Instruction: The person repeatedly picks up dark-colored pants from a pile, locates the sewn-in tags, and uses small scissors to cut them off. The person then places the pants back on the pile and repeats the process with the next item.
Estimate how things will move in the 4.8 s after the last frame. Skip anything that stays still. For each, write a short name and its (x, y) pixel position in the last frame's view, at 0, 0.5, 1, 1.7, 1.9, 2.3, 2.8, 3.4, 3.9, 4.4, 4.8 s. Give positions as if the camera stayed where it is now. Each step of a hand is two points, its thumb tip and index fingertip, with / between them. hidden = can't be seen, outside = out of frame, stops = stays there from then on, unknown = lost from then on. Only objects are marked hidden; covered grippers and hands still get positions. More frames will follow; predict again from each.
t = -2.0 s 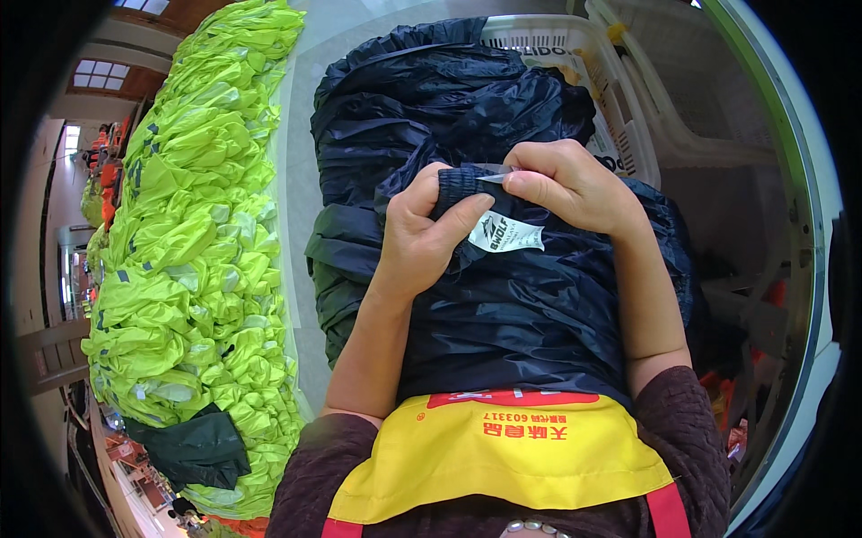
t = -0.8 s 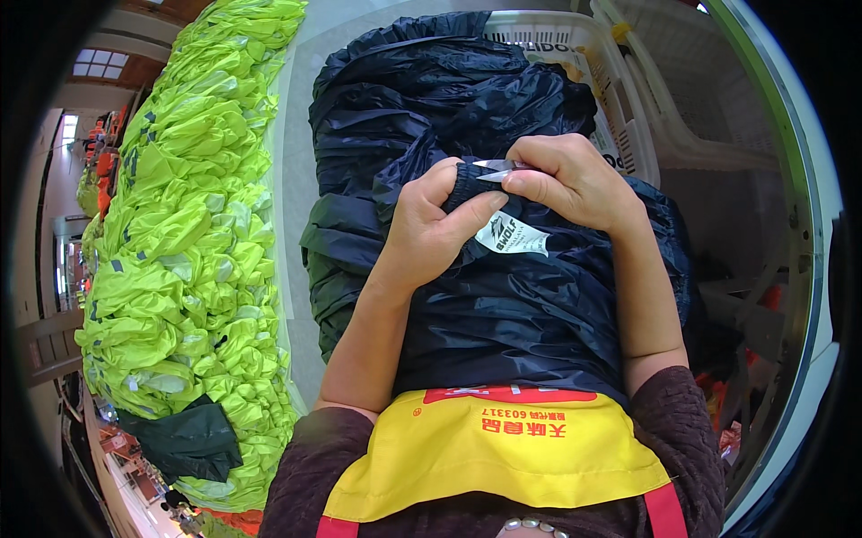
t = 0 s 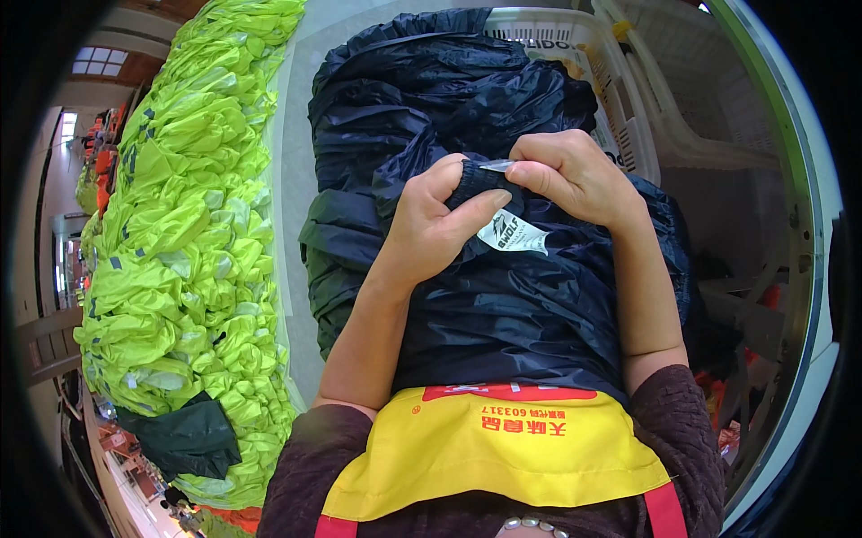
small thread snips: (502, 165) (513, 162) (536, 161) (502, 171) (499, 175) (497, 163) (512, 181) (540, 119) (506, 176) (464, 247) (535, 221)
dark navy pants: (458, 196) (459, 190) (464, 194) (458, 192) (459, 194) (461, 194) (463, 197) (465, 180) (478, 177) (422, 150) (448, 164)
left hand: (501, 203)/(499, 189) (502, 208)/(499, 194) (504, 203)/(497, 186) (504, 206)/(501, 190) (507, 210)/(500, 193) (506, 214)/(499, 198) (505, 210)/(502, 196) (499, 221)/(490, 216) (488, 220)/(484, 186) (383, 116)/(410, 100) (421, 130)/(465, 120)
right hand: (507, 174)/(524, 179) (491, 193)/(492, 165) (488, 173)/(496, 161) (509, 183)/(514, 175) (505, 187)/(513, 176) (509, 170)/(521, 167) (491, 177)/(494, 163) (512, 125)/(509, 115) (519, 156)/(520, 144) (460, 233)/(445, 208) (469, 225)/(480, 176)

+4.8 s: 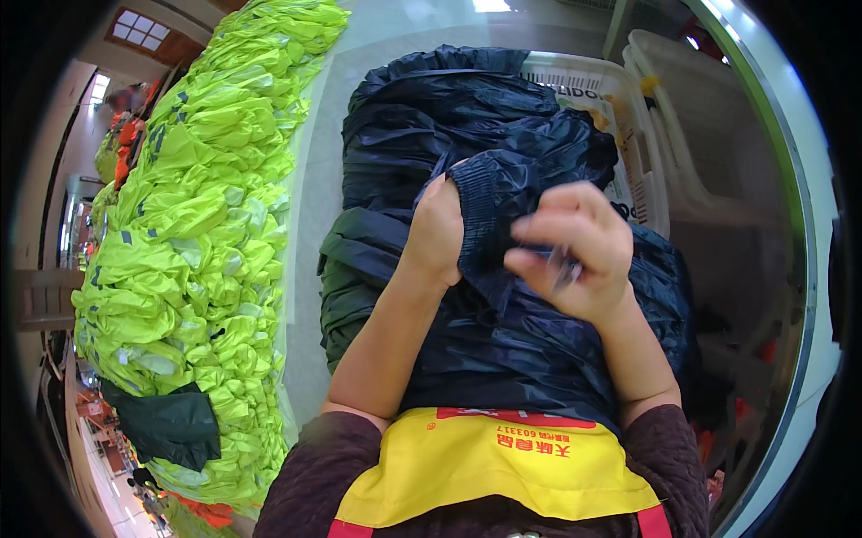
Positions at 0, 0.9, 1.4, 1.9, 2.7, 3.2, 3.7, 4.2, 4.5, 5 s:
small thread snips: (563, 266) (540, 226) (529, 208) (545, 195) (550, 223) (512, 234) (618, 168) (581, 167) (565, 183) (565, 181)
dark navy pants: (488, 204) (502, 221) (502, 229) (506, 227) (510, 242) (500, 220) (486, 190) (452, 218) (460, 233) (454, 226)
left hand: (467, 169)/(507, 166) (495, 180)/(531, 181) (487, 185)/(520, 184) (496, 182)/(524, 184) (500, 185)/(527, 184) (504, 183)/(512, 163) (378, 182)/(374, 178) (324, 267)/(318, 254) (398, 296)/(385, 221) (371, 222)/(382, 199)
right hand: (505, 263)/(522, 221) (573, 198)/(564, 193) (525, 225)/(547, 204) (541, 210)/(548, 204) (525, 214)/(535, 200) (516, 245)/(530, 195) (592, 177)/(592, 146) (557, 198)/(558, 178) (546, 225)/(539, 190) (555, 192)/(555, 171)

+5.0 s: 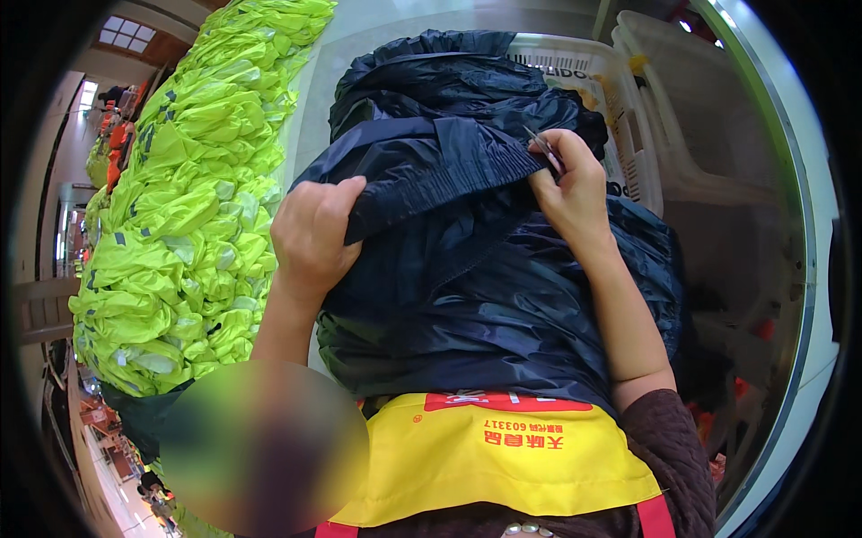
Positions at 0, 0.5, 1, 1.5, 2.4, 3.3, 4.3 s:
small thread snips: (548, 153) (542, 174) (535, 163) (533, 296) (468, 383) (480, 381) (636, 150)
dark navy pants: (434, 202) (419, 228) (427, 243) (399, 285) (372, 299) (365, 297) (431, 264)
left hand: (350, 201)/(358, 177) (364, 245)/(348, 224) (363, 211)/(381, 218) (372, 405)/(393, 359) (303, 218)/(298, 202) (368, 235)/(370, 213) (285, 227)/(313, 234)
right hand: (538, 165)/(537, 144) (528, 185)/(519, 163) (514, 182)/(516, 189) (529, 348)/(488, 310) (490, 388)/(446, 360) (488, 397)/(455, 363) (603, 194)/(569, 166)

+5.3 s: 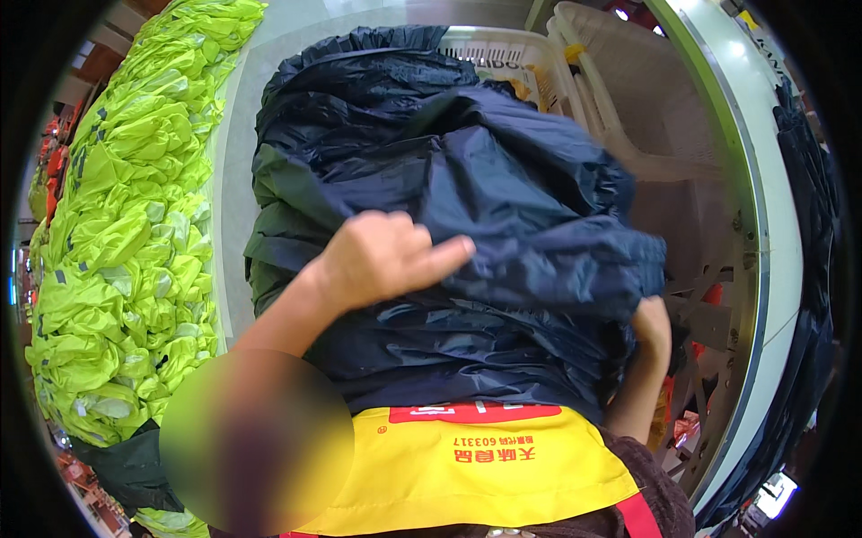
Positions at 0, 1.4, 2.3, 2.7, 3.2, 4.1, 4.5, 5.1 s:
small thread snips: hidden (561, 264) (586, 128) (522, 174) (489, 198) hidden hidden (474, 190)
dark navy pants: (492, 208) (442, 254) (443, 285) (434, 294) (443, 284) (435, 339) stops
dark navy pants: hidden hidden (413, 144) (413, 144) (448, 131) (411, 169) (445, 82) (377, 160)
left hand: (420, 254)/(457, 244) (436, 306)/(416, 273) (483, 244)/(470, 234) (444, 203)/(432, 211) (402, 113)/(396, 118) (455, 313)/(426, 298) (375, 206)/(369, 187) (297, 113)/(289, 108)
right hand: (618, 280)/(610, 274) (537, 281)/(561, 290) (549, 144)/(552, 153) (495, 209)/(496, 212) (492, 204)/(494, 208) (435, 131)/(425, 132) (479, 141)/(485, 110) (488, 212)/(476, 201)

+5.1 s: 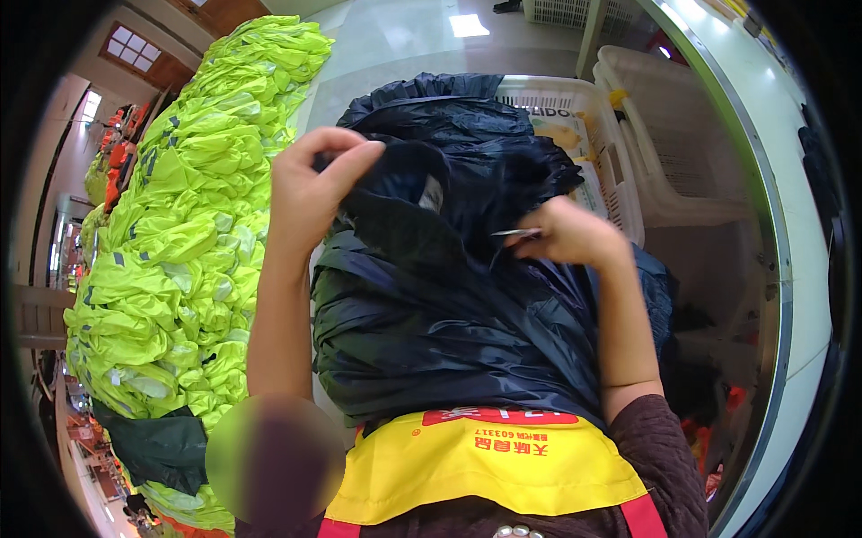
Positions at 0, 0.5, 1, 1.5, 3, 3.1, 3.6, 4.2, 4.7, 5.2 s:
small thread snips: (520, 233) (527, 225) (504, 236) (504, 210) (493, 213) (503, 212) (534, 163) (485, 228) (491, 208) (491, 244)
dark navy pants: (438, 202) (446, 235) (446, 249) (453, 256) (458, 237) (463, 237) (468, 249) (465, 255) stops
left hand: (377, 160)/(371, 154) (375, 281)/(368, 266) (446, 264)/(441, 252) (482, 286)/(479, 290) (487, 254)/(485, 240) (491, 252)/(485, 239) (477, 246)/(476, 240) (479, 252)/(477, 237) (486, 265)/(481, 252) (483, 278)/(487, 263)
right hand: (531, 252)/(522, 242) (514, 247)/(516, 221) (494, 255)/(489, 223) (489, 223)/(491, 210) (461, 234)/(455, 212) (464, 225)/(458, 214) (519, 184)/(507, 193) (490, 240)/(505, 232) (497, 219)/(503, 228) (498, 248)/(513, 255)

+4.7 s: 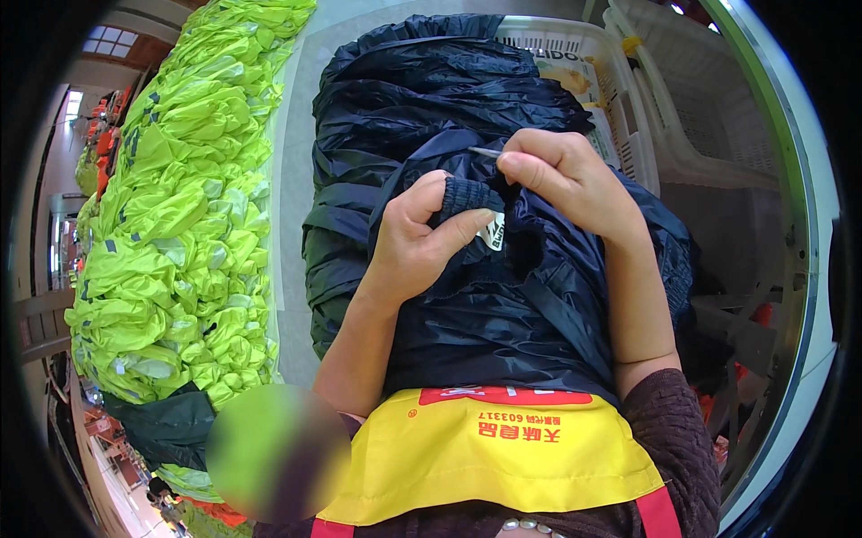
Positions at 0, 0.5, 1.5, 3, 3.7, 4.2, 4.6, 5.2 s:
small thread snips: (493, 153) (493, 196) (511, 211) (516, 155) (554, 139) (463, 306) (458, 326) (579, 125)
dark navy pants: (463, 213) (464, 212) (463, 204) (465, 205) (469, 205) (374, 199) (435, 203) (462, 207)
left hand: (487, 222)/(481, 206) (484, 238)/(489, 220) (482, 217)/(479, 203) (478, 212)/(476, 198) (473, 243)/(469, 210) (298, 161)/(309, 143) (415, 164)/(444, 167) (434, 156)/(454, 146)
right hand: (500, 166)/(508, 176) (503, 203)/(520, 209) (484, 205)/(487, 187) (480, 184)/(474, 172) (511, 154)/(521, 135) (456, 294)/(462, 280) (467, 332)/(453, 312) (519, 145)/(494, 147)

